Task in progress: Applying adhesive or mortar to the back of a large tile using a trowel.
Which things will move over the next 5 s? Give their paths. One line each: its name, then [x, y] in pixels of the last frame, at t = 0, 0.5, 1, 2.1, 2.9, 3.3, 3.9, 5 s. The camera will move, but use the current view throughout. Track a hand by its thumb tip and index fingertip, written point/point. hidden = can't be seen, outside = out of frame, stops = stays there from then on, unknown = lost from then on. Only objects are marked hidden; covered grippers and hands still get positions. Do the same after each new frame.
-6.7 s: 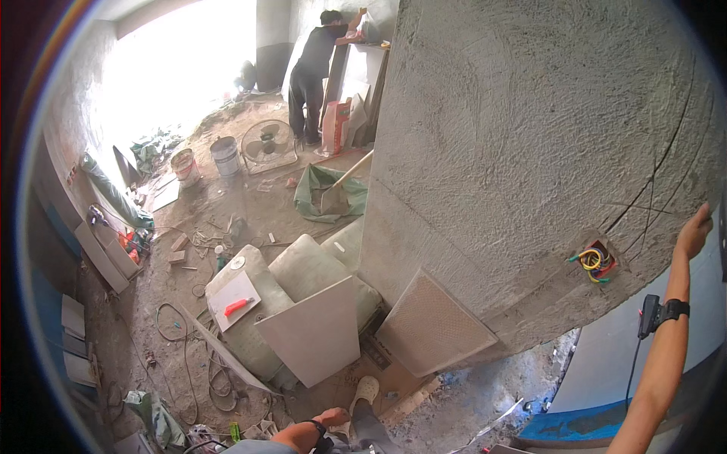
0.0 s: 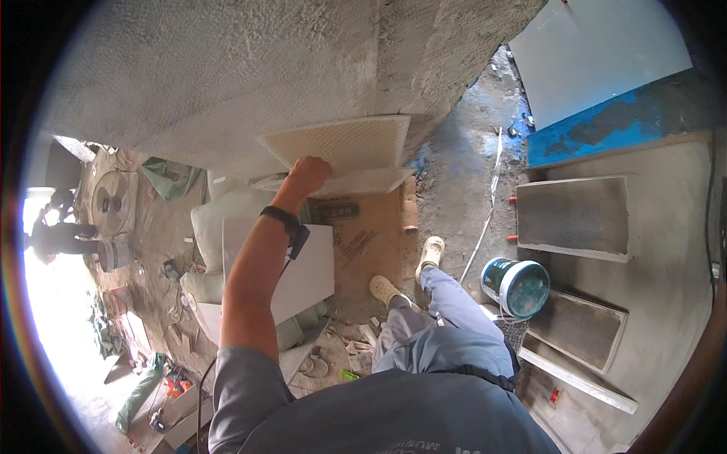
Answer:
large rectangular tile with textured beige back: [335, 182] [363, 183] [406, 197] [520, 143] [518, 35] [503, 2] outside outside
left hand: [316, 177]/[319, 175] [346, 179]/[350, 175] [379, 193]/[387, 184] [491, 148]/[486, 145] [504, 39]/[500, 41] [493, 6]/[490, 7] outside unknown

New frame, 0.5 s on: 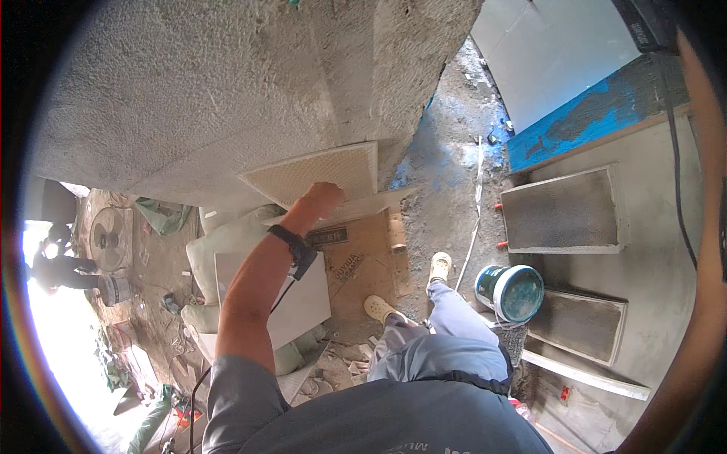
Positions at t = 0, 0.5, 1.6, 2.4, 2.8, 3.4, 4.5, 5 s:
large rectangular tile with textured beige back: [346, 209] [388, 219] [497, 153] [489, 44] [474, 11] outside outside outside
left hand: [330, 206]/[334, 201] [361, 217]/[368, 208] [466, 163]/[462, 160] [475, 50]/[472, 52] [464, 16]/[461, 18] outside outside outside

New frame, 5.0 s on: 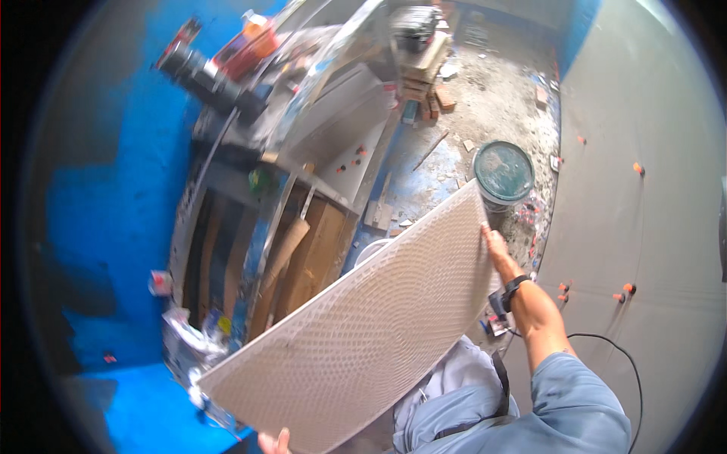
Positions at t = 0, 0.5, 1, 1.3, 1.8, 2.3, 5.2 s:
large rectangular tile with textured beige back: [369, 335] [431, 295] [411, 292] [421, 278] [416, 276] [406, 269] [406, 269]
left hand: [284, 427]/[277, 420] [348, 369]/[360, 370] [348, 354]/[359, 357] [356, 346]/[368, 348] [374, 349]/[369, 354] [278, 269]/[267, 265] [256, 249]/[249, 243]
right hand: [488, 223]/[490, 237] [474, 187]/[489, 196] [435, 192]/[450, 198] [433, 184]/[449, 190] [468, 266]/[468, 248] [458, 335]/[464, 318] [454, 353]/[461, 334]

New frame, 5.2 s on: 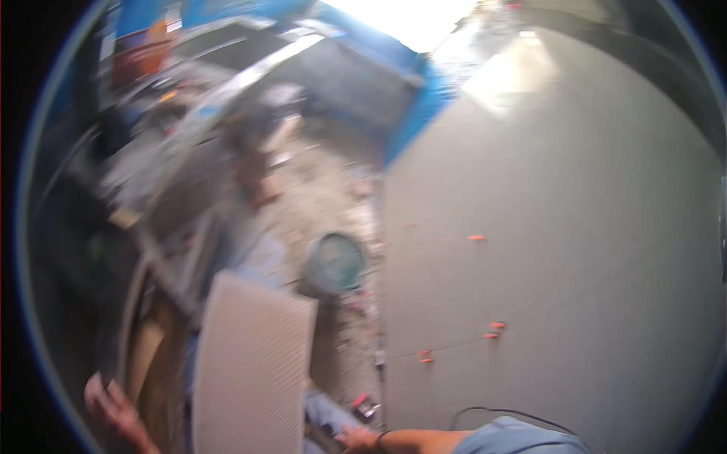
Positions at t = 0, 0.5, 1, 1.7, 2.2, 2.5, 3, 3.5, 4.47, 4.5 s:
left hand: [104, 385]/[93, 375] [109, 396]/[96, 387] [114, 407]/[101, 401] outside outside outside outside outside outside outside
right hand: [356, 447]/[348, 429] [346, 450]/[338, 434] [351, 436]/[339, 420] [351, 388]/[340, 378] [329, 427]/[316, 420] outside outside outside outside outside

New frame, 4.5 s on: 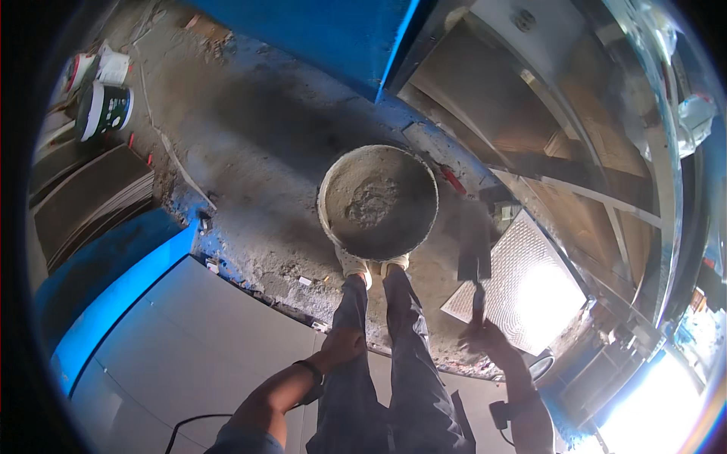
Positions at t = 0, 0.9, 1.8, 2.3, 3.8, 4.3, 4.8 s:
narrow steel trowel: [475, 257] [401, 206] [496, 306] [509, 289] [365, 218] [451, 298] [562, 343]
left hand: [363, 344]/[359, 341] [358, 336]/[357, 333] [372, 354]/[370, 351] [373, 352]/[370, 347] [356, 335]/[354, 331] [347, 347]/[346, 345] [353, 343]/[351, 342]
right hand: [467, 330]/[470, 330] [401, 234]/[405, 223] [484, 353]/[491, 339] [493, 330]/[501, 319] [374, 262]/[378, 241] [443, 354]/[449, 337] [531, 353]/[537, 355]

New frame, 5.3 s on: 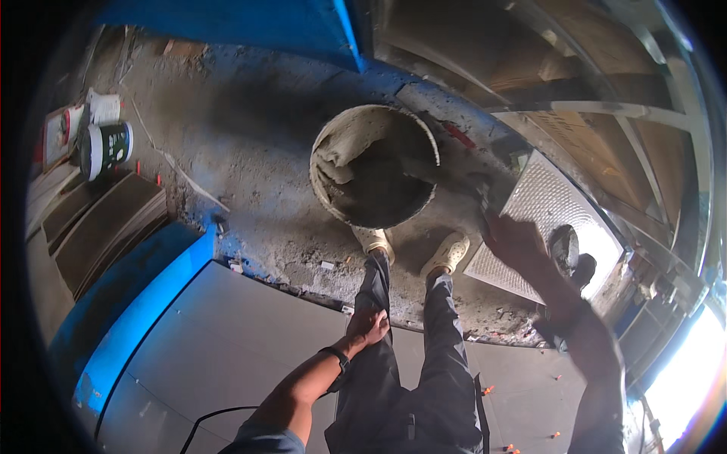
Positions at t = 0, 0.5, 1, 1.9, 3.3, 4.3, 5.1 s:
narrow steel trowel: [452, 182] [397, 189] [372, 207] [546, 277] [373, 200] [575, 294] [584, 284]
left hand: [386, 321]/[383, 319] [376, 308]/[375, 305] [377, 309]/[373, 308] [390, 326]/[387, 325] [377, 311]/[376, 308] unknown
right hand: [493, 232]/[490, 214] [436, 201]/[432, 197] [391, 240]/[392, 228] [515, 319]/[531, 309] [402, 230]/[401, 214] [566, 331]/[567, 332] [575, 315]/[569, 314]

